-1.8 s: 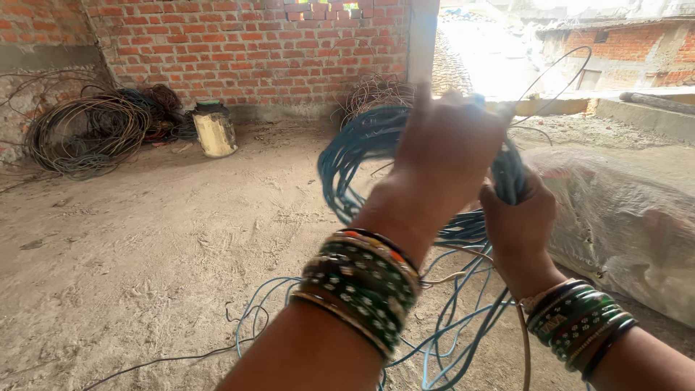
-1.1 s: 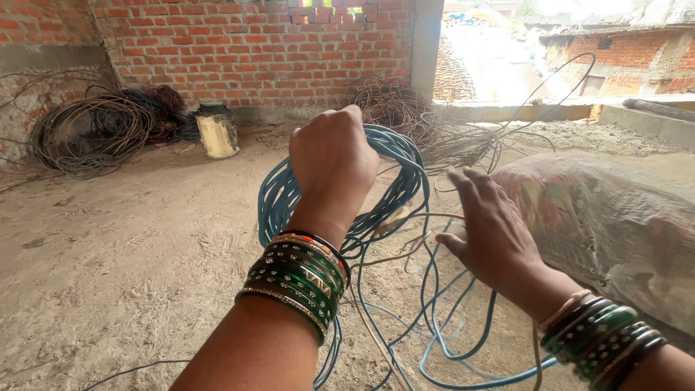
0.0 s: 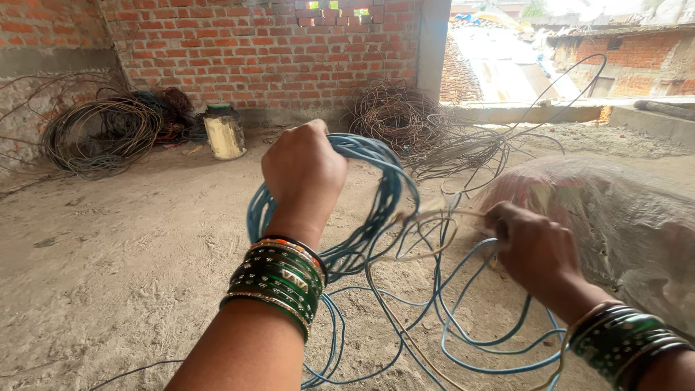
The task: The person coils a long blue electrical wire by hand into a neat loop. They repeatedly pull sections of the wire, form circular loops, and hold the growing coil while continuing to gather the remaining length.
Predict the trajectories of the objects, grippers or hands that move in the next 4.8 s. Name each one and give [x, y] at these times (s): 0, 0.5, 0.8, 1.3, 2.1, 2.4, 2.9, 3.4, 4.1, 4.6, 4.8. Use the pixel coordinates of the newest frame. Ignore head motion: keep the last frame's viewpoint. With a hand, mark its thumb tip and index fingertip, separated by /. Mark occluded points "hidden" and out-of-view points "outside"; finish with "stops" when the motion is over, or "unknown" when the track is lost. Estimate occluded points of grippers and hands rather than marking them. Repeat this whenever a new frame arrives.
blue electrical wire coil: [331, 206] [305, 212] [288, 215] [309, 210] [328, 197] [283, 181] [338, 168] [374, 147] [362, 221] [392, 252] [409, 251]
beige wire with cloth strip: [429, 213] [499, 142] [595, 102] [535, 119] [472, 210] [519, 214] [530, 352] hidden hidden hidden hidden
left hand: [324, 151]/[324, 150] [290, 162]/[289, 157] [275, 172]/[269, 166] [294, 163]/[286, 162] [303, 154]/[301, 158] [226, 139]/[236, 155] [312, 123]/[309, 136] [353, 107]/[345, 103] [365, 177]/[353, 179] [404, 217]/[401, 212] [420, 225]/[409, 210]
right hand: [500, 220]/[493, 226] [580, 210]/[570, 206] [637, 191]/[628, 192] [570, 200]/[566, 193] [471, 263]/[478, 230] [523, 241]/[534, 236] [492, 291]/[486, 289] [463, 247]/[479, 215] [448, 212]/[441, 180] [447, 234]/[468, 187] [447, 238]/[472, 196]

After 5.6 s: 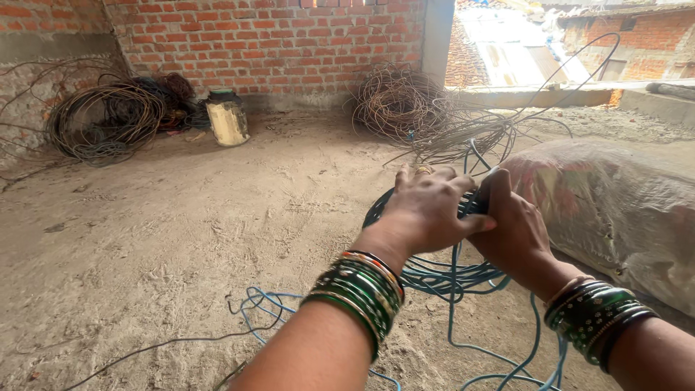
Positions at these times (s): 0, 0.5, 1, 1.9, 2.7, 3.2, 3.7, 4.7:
blue electrical wire coil: [437, 239] [450, 227] [464, 138] [398, 130] [447, 90] [438, 123] [397, 190] [323, 189]
left hand: [476, 225]/[474, 179] [381, 182]/[396, 181] [329, 225]/[330, 238] [370, 88]/[364, 72] [381, 73]/[366, 66] [366, 125]/[355, 124] [428, 163]/[458, 120] [318, 145]/[325, 139]
right hand: [463, 211]/[489, 190] [479, 213]/[496, 185] [535, 154]/[582, 136] [461, 159]/[480, 139] [488, 156]/[465, 163] [477, 162]/[476, 170] [445, 182]/[463, 170] [442, 215]/[445, 216]

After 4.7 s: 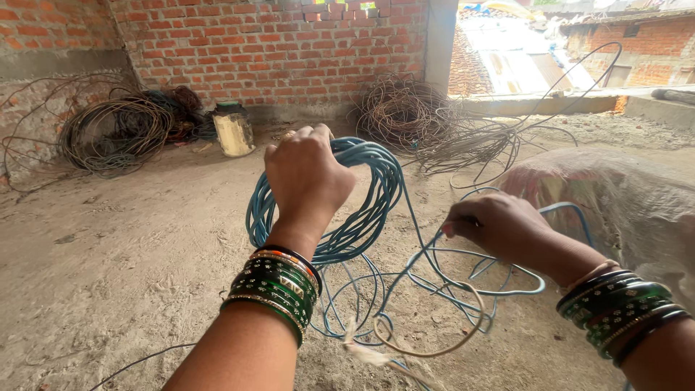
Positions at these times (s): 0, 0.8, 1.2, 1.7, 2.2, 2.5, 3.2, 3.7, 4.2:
blue electrical wire coil: [326, 202] [420, 262] [423, 269] [422, 246] [434, 171] [458, 133] [390, 218] [403, 182] [393, 208]
left hand: [321, 160]/[327, 154] [429, 232]/[422, 209] [416, 244]/[430, 184] [392, 136]/[388, 163] [338, 228]/[342, 244] [344, 123]/[323, 124] [395, 161]/[413, 149] [362, 148]/[370, 113] [371, 163]/[358, 144]
right hand: [444, 227]/[447, 227] [432, 197]/[447, 168] [422, 242]/[433, 153] [427, 221]/[428, 171] [477, 162]/[493, 153] [502, 127]/[523, 119] [433, 193]/[455, 161] [453, 154]/[460, 154] [452, 186]/[464, 206]

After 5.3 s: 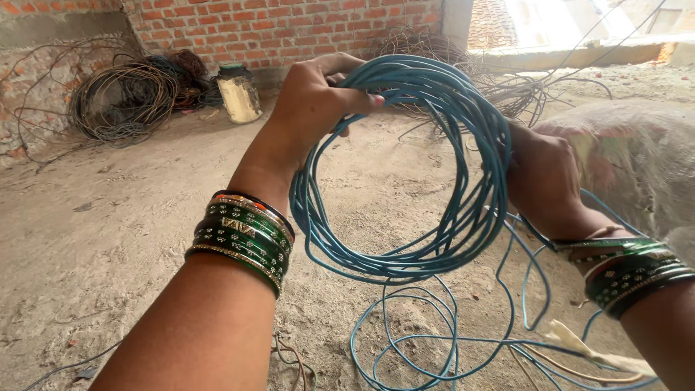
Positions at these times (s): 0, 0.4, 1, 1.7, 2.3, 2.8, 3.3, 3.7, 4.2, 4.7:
blue electrical wire coil: [400, 168] [392, 167] [389, 113] [434, 99] [452, 108] [454, 186] [429, 234] [399, 177] [416, 127] [416, 94]
left hand: [377, 102]/[375, 77] [341, 90]/[334, 81] [325, 49]/[301, 23] [356, 25]/outside [374, 55]/[349, 50] [428, 133]/[398, 48] [429, 165]/[413, 163] [382, 120]/[365, 108] [368, 73]/[349, 70] [347, 49]/[335, 54]
right hand: [485, 141]/[490, 138] [480, 129]/[469, 159] [480, 132]/[477, 119] [514, 140]/[495, 123] [513, 118]/[517, 125] [492, 152]/[507, 149] [444, 180]/[449, 163] [532, 139]/[499, 165] [522, 126]/[483, 153] [517, 94]/[475, 135]

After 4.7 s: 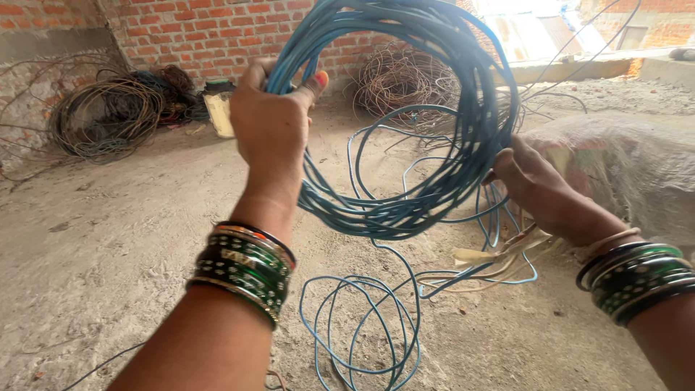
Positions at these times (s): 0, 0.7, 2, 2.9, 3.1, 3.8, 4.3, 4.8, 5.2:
blue electrical wire coil: [393, 114] [351, 99] [341, 167] [360, 144] [379, 153] [354, 173] [352, 175] [258, 197] [222, 197]
beige wire with cloth strip: [497, 254] [497, 254] [519, 258] [525, 316] stops
left hand: [323, 73]/[311, 77] [281, 58]/[265, 66] [294, 118]/[284, 122] [306, 101]/[289, 102] [338, 96]/[319, 83] [317, 115]/[297, 111] [320, 120]/[301, 112] [205, 169]/[197, 186] [158, 171]/[156, 182]
right hand: [490, 114]/[453, 153] [520, 132]/[461, 165] [579, 202]/[564, 189] [464, 148]/[456, 146] [486, 149]/[479, 137] [510, 133]/[503, 164] [471, 156]/[486, 141] [524, 171]/[529, 186] [560, 239]/[550, 245]

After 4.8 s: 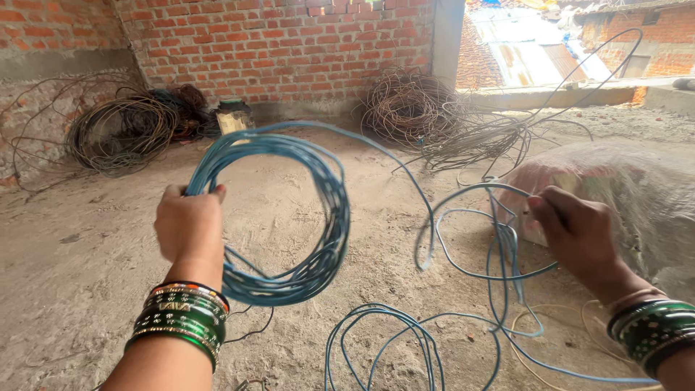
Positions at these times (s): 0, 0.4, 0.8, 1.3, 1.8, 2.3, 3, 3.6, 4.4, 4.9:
blue electrical wire coil: [271, 217] [236, 216] [340, 175] [395, 176] [397, 120] [411, 103] [496, 113] [468, 155] [421, 271] [361, 243]
left hand: [221, 190]/[213, 205] [178, 190]/[175, 201] [293, 129]/[280, 132] [357, 116]/[343, 111] [327, 75]/[311, 82] [325, 79]/[315, 87] [399, 97]/[381, 114] [405, 184]/[371, 198] [443, 208]/[442, 210] [350, 181]/[352, 186]
right hand: [532, 199]/[538, 213] [570, 266]/[560, 272] [474, 178]/[481, 163] [503, 149]/[474, 162] [501, 170]/[470, 173] [495, 140]/[464, 152] [525, 184]/[510, 188] [525, 189]/[528, 190] [458, 248]/[478, 221] [460, 242]/[482, 235]

